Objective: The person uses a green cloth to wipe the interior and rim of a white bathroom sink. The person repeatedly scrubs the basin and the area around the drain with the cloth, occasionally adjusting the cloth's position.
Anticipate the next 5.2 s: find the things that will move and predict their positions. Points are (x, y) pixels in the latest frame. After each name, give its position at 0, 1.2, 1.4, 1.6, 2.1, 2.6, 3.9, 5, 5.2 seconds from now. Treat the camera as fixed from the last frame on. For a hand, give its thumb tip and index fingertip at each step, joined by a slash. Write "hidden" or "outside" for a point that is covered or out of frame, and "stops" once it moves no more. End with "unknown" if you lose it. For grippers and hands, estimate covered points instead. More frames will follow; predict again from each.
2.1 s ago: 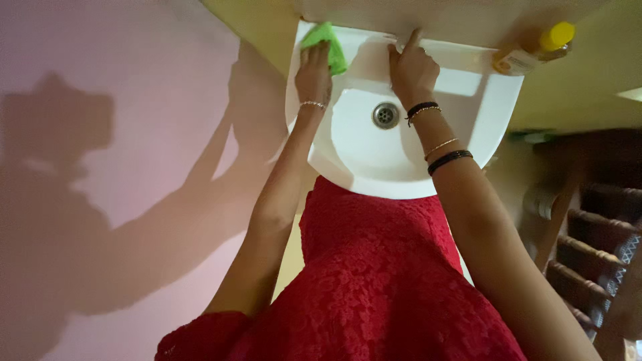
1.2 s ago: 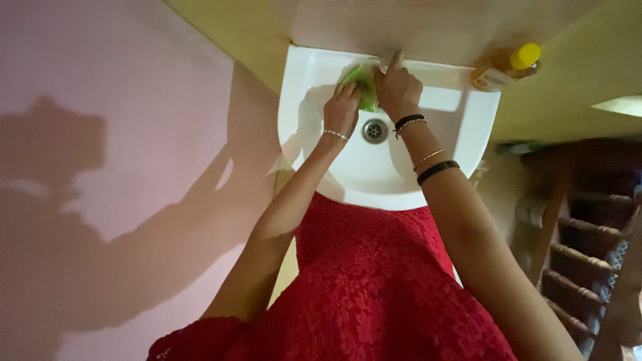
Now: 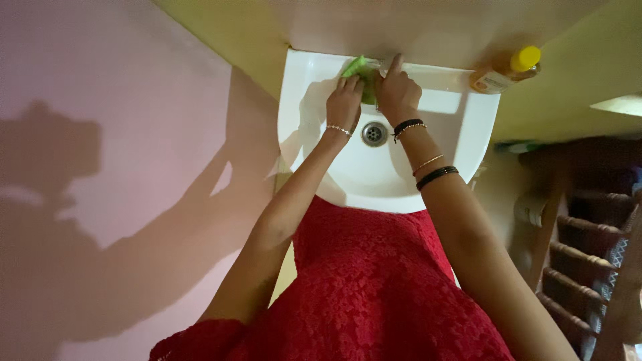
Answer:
green cloth: (361, 78) (363, 74) (361, 74) (362, 70) (361, 76) (361, 80) (301, 99) (329, 67) (304, 66)
left hand: (354, 94)/(359, 83) (356, 92)/(363, 79) (355, 91)/(362, 77) (355, 84)/(360, 71) (353, 92)/(358, 81) (355, 96)/(362, 83) (305, 111)/(303, 97) (335, 78)/(334, 62) (310, 81)/(305, 63)

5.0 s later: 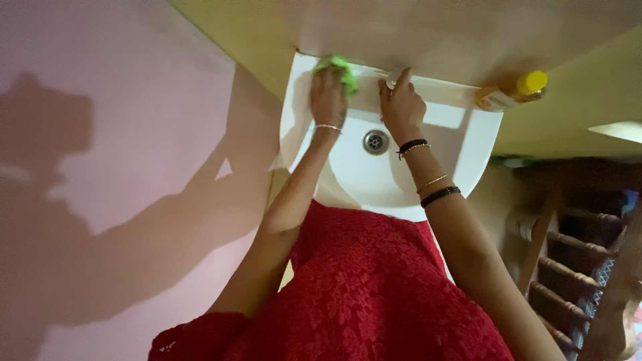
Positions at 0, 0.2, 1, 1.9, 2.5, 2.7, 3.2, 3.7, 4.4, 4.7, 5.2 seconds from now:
green cloth: (336, 74) (312, 72) (313, 95) (306, 141) (392, 211) (435, 219) (410, 223) (307, 152) (351, 80) (330, 81) (336, 75)
left hand: (341, 86)/(342, 70) (316, 87)/(312, 69) (321, 108)/(303, 91) (308, 156)/(310, 145) (390, 216)/(397, 210) (429, 219)/(437, 215) (406, 223)/(414, 222) (304, 165)/(311, 155) (344, 88)/(345, 75) (330, 90)/(328, 85) (336, 83)/(334, 77)

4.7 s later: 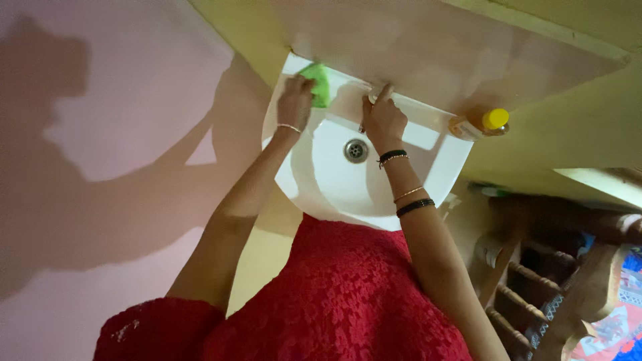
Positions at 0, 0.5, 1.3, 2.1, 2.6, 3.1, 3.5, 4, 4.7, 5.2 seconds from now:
green cloth: (315, 83) (322, 79) (346, 87) (355, 102) (331, 85) (358, 89) (337, 82) (341, 77) (294, 65) (292, 87)
left hand: (314, 92)/(313, 86) (320, 86)/(319, 80) (337, 98)/(340, 91) (351, 112)/(350, 103) (325, 89)/(323, 84) (341, 100)/(346, 87) (327, 90)/(328, 77) (335, 80)/(336, 73) (288, 75)/(289, 67) (295, 98)/(289, 86)
right hand: (365, 98)/(392, 86) (365, 97)/(395, 85) (366, 97)/(393, 85) (370, 96)/(394, 86) (368, 102)/(389, 89) (369, 100)/(376, 85) (370, 97)/(381, 88) stops

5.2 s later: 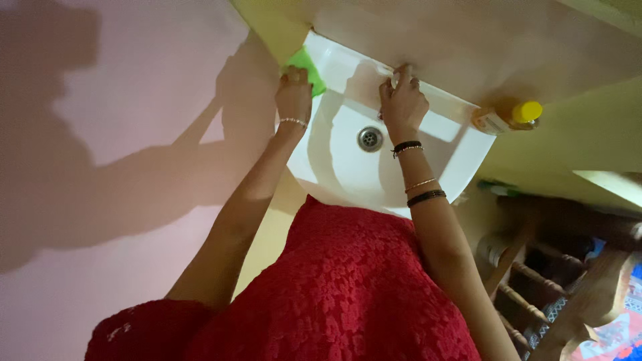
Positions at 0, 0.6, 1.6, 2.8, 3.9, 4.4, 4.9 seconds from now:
green cloth: (305, 71) (348, 62) (304, 78) (363, 75) (364, 90) (361, 86) (363, 84)
left hand: (307, 84)/(303, 70) (348, 72)/(348, 61) (304, 92)/(303, 78) (357, 94)/(359, 78) (361, 105)/(363, 93) (356, 105)/(359, 88) (358, 102)/(359, 87)

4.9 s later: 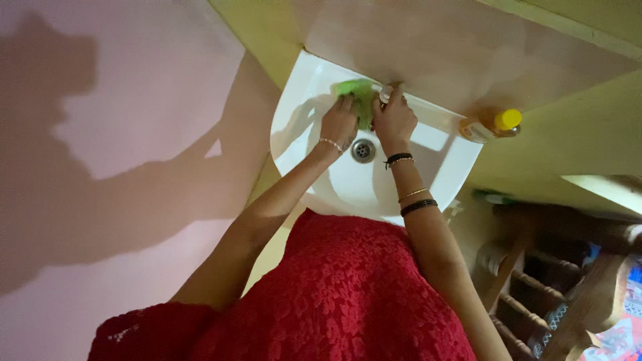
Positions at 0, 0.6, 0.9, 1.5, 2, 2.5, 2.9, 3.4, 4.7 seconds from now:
green cloth: (356, 99) (353, 95) (354, 83) (361, 92) (353, 91) (354, 101) (356, 86) (353, 83) (347, 80)
left hand: (351, 116)/(353, 102) (347, 113)/(350, 98) (348, 100)/(352, 82) (353, 95)/(354, 90) (350, 110)/(353, 91) (351, 120)/(355, 101) (354, 104)/(357, 83) (351, 103)/(354, 81) (346, 100)/(349, 80)

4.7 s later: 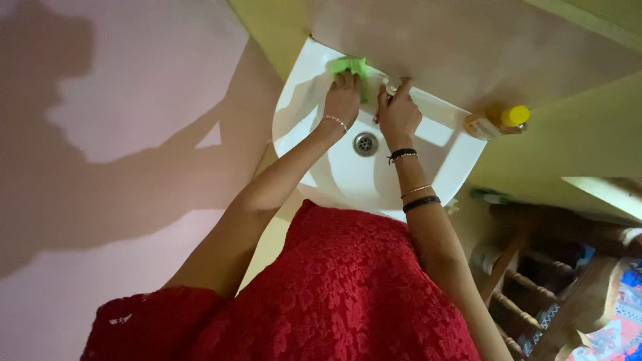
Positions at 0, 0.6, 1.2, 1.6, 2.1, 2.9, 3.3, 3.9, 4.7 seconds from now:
green cloth: (351, 75) (347, 93) (342, 78) (345, 83) (346, 93) (347, 77) (335, 75) (298, 91) (366, 86)
left hand: (350, 95)/(353, 75) (347, 113)/(350, 93) (342, 97)/(345, 79) (342, 102)/(347, 84) (342, 109)/(346, 92) (347, 97)/(352, 75) (343, 95)/(342, 72) (305, 110)/(300, 90) (358, 102)/(364, 86)

